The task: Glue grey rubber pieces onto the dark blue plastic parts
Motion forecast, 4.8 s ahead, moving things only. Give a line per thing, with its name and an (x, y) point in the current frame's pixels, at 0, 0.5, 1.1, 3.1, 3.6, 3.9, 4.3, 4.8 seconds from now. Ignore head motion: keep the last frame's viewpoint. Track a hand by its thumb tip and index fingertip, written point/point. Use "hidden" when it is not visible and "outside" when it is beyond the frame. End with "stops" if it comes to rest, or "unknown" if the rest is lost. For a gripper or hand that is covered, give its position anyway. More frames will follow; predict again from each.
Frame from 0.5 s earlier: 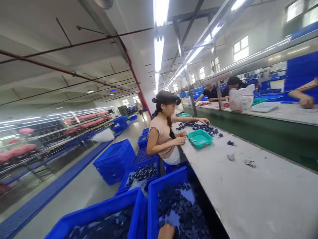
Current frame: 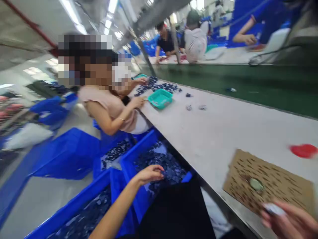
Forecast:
grey rubber piece: hidden (268, 189) (258, 181) hidden hidden hidden hidden hidden
grey rubber piece: hidden hidden hidden hidden hidden outside outside (283, 193)
dark blue plastic part: hidden hidden hidden hidden hidden hidden (213, 174) (233, 171)
left hand: (168, 170)/(166, 171) (222, 179)/(224, 167) (220, 171)/(222, 163) (166, 123)/(160, 117) unknown

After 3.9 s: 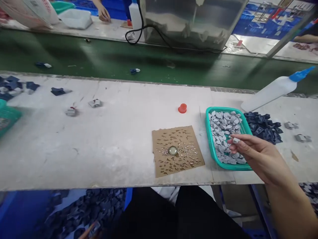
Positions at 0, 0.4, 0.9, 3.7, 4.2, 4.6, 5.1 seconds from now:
grey rubber piece: (236, 141) (211, 152) (185, 157) hidden hidden hidden hidden
dark blue plastic part: hidden (138, 195) (153, 172) hidden hidden hidden hidden
dark blue plastic part: hidden hidden hidden hidden hidden (104, 228) (153, 178)
right hand: (236, 143)/(229, 137) (207, 156)/(208, 146) (183, 161)/(179, 155) unknown

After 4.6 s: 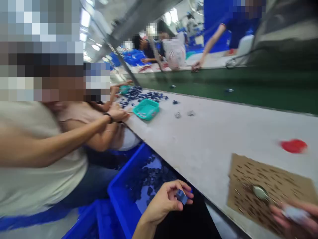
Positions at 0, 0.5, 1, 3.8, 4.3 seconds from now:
grey rubber piece: hidden (283, 206) (291, 206) hidden hidden
dark blue plastic part: (182, 197) (237, 195) (231, 187) hidden hidden
left hand: (185, 213)/(181, 199) (250, 213)/(240, 195) (243, 201)/(238, 191) unknown

